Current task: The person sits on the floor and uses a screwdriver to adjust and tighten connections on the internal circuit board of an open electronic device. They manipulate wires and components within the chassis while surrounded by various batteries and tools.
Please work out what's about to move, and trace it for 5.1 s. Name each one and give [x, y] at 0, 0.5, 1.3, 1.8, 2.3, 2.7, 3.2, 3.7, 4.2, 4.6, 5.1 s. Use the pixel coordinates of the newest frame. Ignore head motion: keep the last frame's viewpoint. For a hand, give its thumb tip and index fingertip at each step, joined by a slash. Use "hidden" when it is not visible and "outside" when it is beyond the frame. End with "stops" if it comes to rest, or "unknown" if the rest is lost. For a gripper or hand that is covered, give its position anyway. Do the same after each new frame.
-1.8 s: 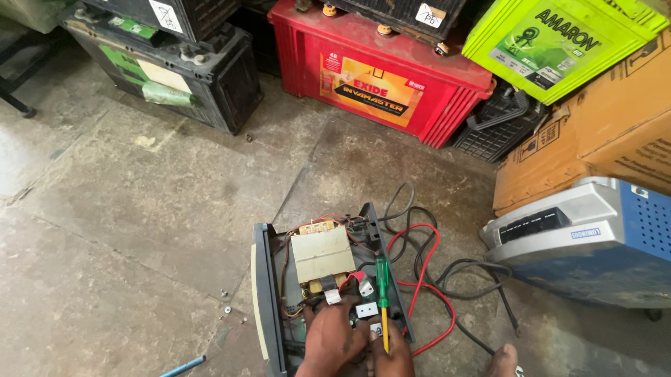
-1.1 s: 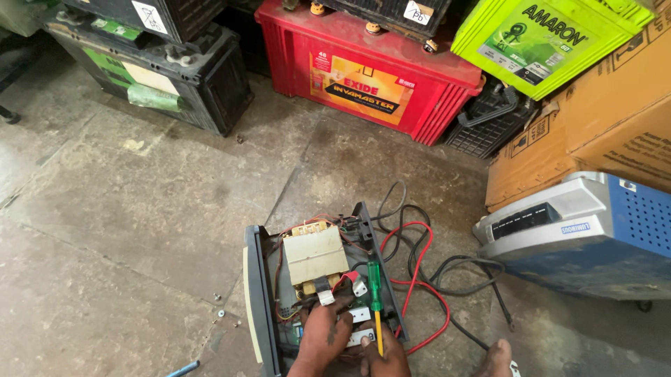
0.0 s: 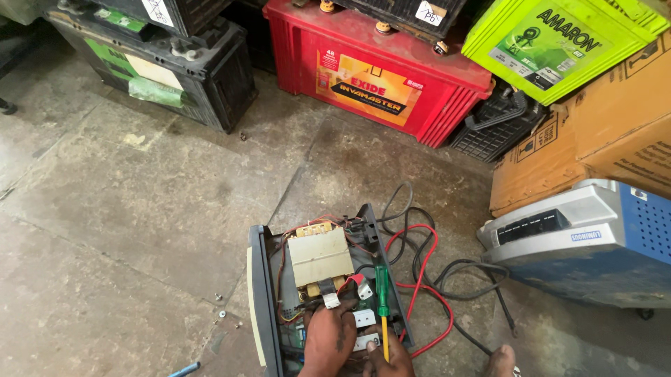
green-handled yellow screwdriver: [384, 318] [383, 316] [383, 309] [387, 309] [404, 306] [437, 302] [547, 322] [461, 315] [453, 313] [448, 309] [427, 308]
green circuit board with heat sinks: [356, 337] [358, 335] [354, 329] [356, 329] [369, 330] [367, 333] [374, 334] stops
left hand: [348, 317]/[355, 305] [349, 319]/[353, 304] [363, 345]/[357, 305] [362, 343]/[354, 303] [366, 338]/[359, 315] [356, 329]/[360, 325] [359, 335]/[363, 331] [362, 333]/[365, 330] [360, 333]/[365, 328] [360, 332]/[362, 319] [359, 330]/[360, 320]
right hand: [369, 346]/[367, 332] [368, 341]/[366, 329] [370, 333]/[368, 318] [376, 330]/[374, 318] [392, 331]/[390, 314] [425, 333]/[423, 319] [518, 311]/[513, 302] [434, 315]/[432, 307] [427, 314]/[424, 306] [423, 311]/[421, 302] [402, 310]/[401, 302]

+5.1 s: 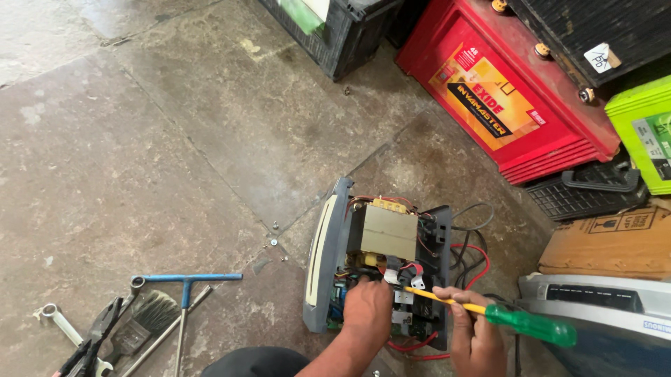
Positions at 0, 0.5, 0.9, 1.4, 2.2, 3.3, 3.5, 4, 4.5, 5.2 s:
green-handled yellow screwdriver: [484, 310] [472, 290] [460, 281] [469, 274] [478, 280] [485, 282] [479, 281] [484, 272] [477, 270] [494, 271]
green circuit board with heat sinks: [392, 313] [390, 309] [388, 306] [390, 305] [391, 307] [382, 304] [383, 305] [384, 304] [384, 303] [381, 298]
right hand: [457, 303]/[459, 296] [441, 283]/[449, 280] [437, 283]/[430, 274] [443, 277]/[438, 266] [451, 279]/[440, 273] [441, 288]/[434, 278] [432, 279]/[438, 274] [439, 277]/[436, 268] [436, 276]/[429, 268] [435, 274]/[426, 268]

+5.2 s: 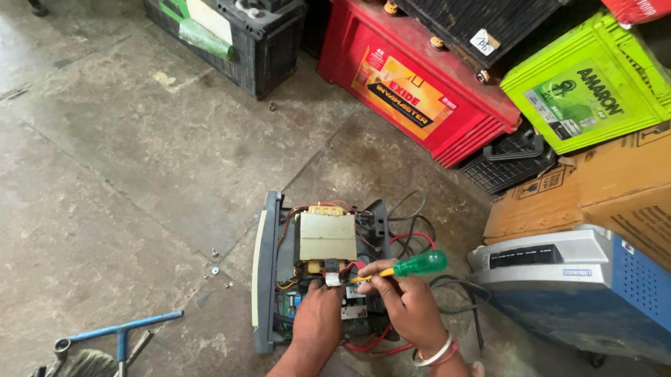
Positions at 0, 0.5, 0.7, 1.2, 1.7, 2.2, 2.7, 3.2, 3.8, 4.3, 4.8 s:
green-handled yellow screwdriver: [392, 272] [384, 277] [374, 276] [380, 277] [482, 273] [430, 306] stops
green circuit board with heat sinks: [344, 309] [342, 313] [340, 313] [341, 315] [334, 312] [327, 314] stops
black cable with bare end: hidden hidden hidden hidden hidden [389, 341] [337, 366] [209, 333] outside outside outside
left hand: [330, 310]/[340, 296] [329, 316]/[339, 295] [330, 320]/[336, 300] [331, 315]/[342, 294] [333, 325]/[340, 292] [318, 371]/[319, 348] [301, 354]/[310, 346] [252, 293]/[259, 282] [302, 354]/[311, 332] [315, 340]/[303, 340] [313, 332]/[304, 320]
right hand: [374, 278]/[366, 274] [367, 277]/[373, 274] [367, 281]/[361, 276] [363, 279]/[367, 272] [466, 270]/[464, 275] [426, 295]/[430, 302] [425, 300]/[434, 296] [369, 376]/[368, 368] outside/[336, 374] [335, 376]/[333, 357] [377, 371]/[380, 363]

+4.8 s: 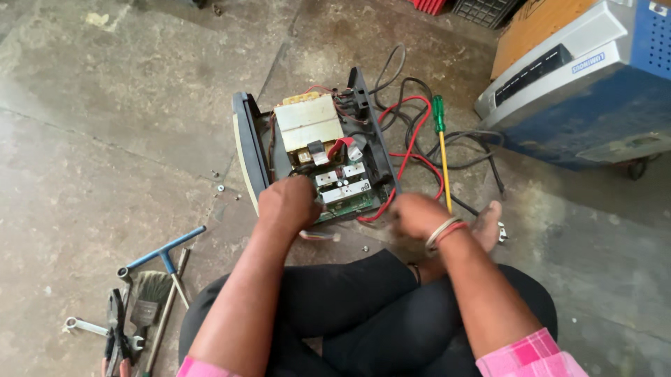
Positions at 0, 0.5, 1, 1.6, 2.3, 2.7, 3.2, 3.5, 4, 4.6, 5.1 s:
green circuit board with heat sinks: [338, 193] [341, 190] [336, 185] [340, 193] [348, 189] stops
left hand: [320, 207]/[309, 201] [326, 187]/[330, 189] [334, 209]/[337, 209] [319, 192]/[320, 187] [325, 191]/[327, 196] [326, 194]/[329, 195] stops
right hand: [396, 230]/[399, 224] [393, 227]/[411, 216] [392, 217]/[393, 217] [369, 208]/[369, 201] [370, 208]/[368, 202] [366, 212]/[368, 206] [363, 214]/[366, 209] [364, 213]/[367, 209] [360, 215]/[362, 209] [360, 213]/[367, 210] [360, 212]/[370, 212]

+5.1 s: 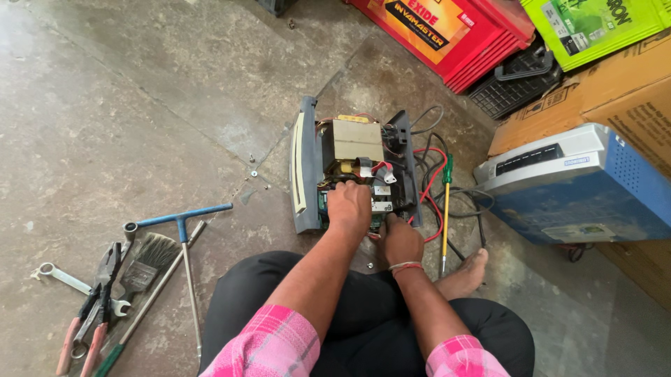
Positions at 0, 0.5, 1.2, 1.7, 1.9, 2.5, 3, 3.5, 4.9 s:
green-handled yellow screwdriver: [447, 213] [447, 213] [447, 213] [447, 213] [447, 213] [447, 213] [447, 213] [447, 213] [521, 175]
green circuit board with heat sinks: [373, 205] [374, 206] [374, 205] [373, 204] [374, 204] [372, 203] [372, 203] [360, 199] [360, 199]
left hand: [359, 203]/[361, 201] [360, 201]/[360, 201] [361, 201]/[361, 201] [359, 200]/[360, 200] [359, 200]/[359, 199] [360, 198]/[359, 198] [359, 199]/[359, 199] [265, 146]/[261, 149] [356, 196]/[343, 197]
right hand: [382, 223]/[388, 226] [384, 225]/[388, 223] [377, 232]/[387, 223] [384, 226]/[388, 224] [383, 226]/[388, 224] [378, 228]/[388, 222] [378, 225]/[388, 223] [455, 209]/[457, 214] [493, 187]/[488, 188]

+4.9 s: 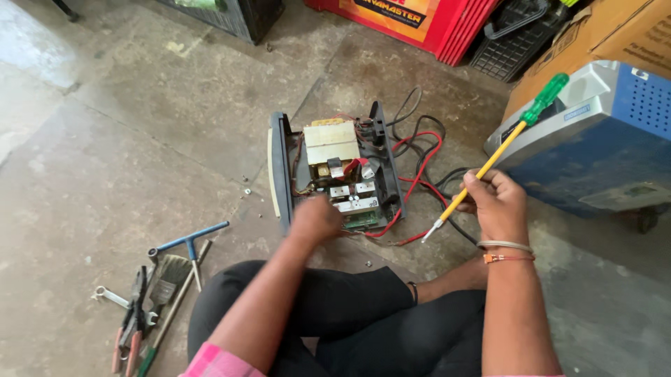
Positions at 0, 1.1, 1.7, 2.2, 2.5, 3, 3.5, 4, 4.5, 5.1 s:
green-handled yellow screwdriver: [497, 156] [486, 157] [483, 147] [503, 166] [494, 200] [492, 198] [492, 191] [485, 179] [465, 175] [487, 166]
small metal screw: hidden hidden hidden hidden [330, 178] [331, 180] [335, 185] [342, 187] [341, 191] hidden
left hand: [337, 211]/[327, 214] [306, 194]/[305, 191] [257, 225]/[247, 216] [301, 180]/[311, 174] [318, 177]/[333, 169] [320, 178]/[329, 168] [326, 184]/[326, 177] [335, 189]/[336, 184] [332, 188]/[337, 188] [305, 182]/[303, 175]
right hand: [470, 176]/[468, 177] [459, 181]/[460, 182] [450, 182]/[450, 179] [436, 192]/[435, 181] [424, 192]/[425, 183] [423, 192]/[423, 183] [424, 189]/[425, 181] [422, 183]/[421, 174] [423, 180]/[419, 174] [428, 184]/[425, 175]

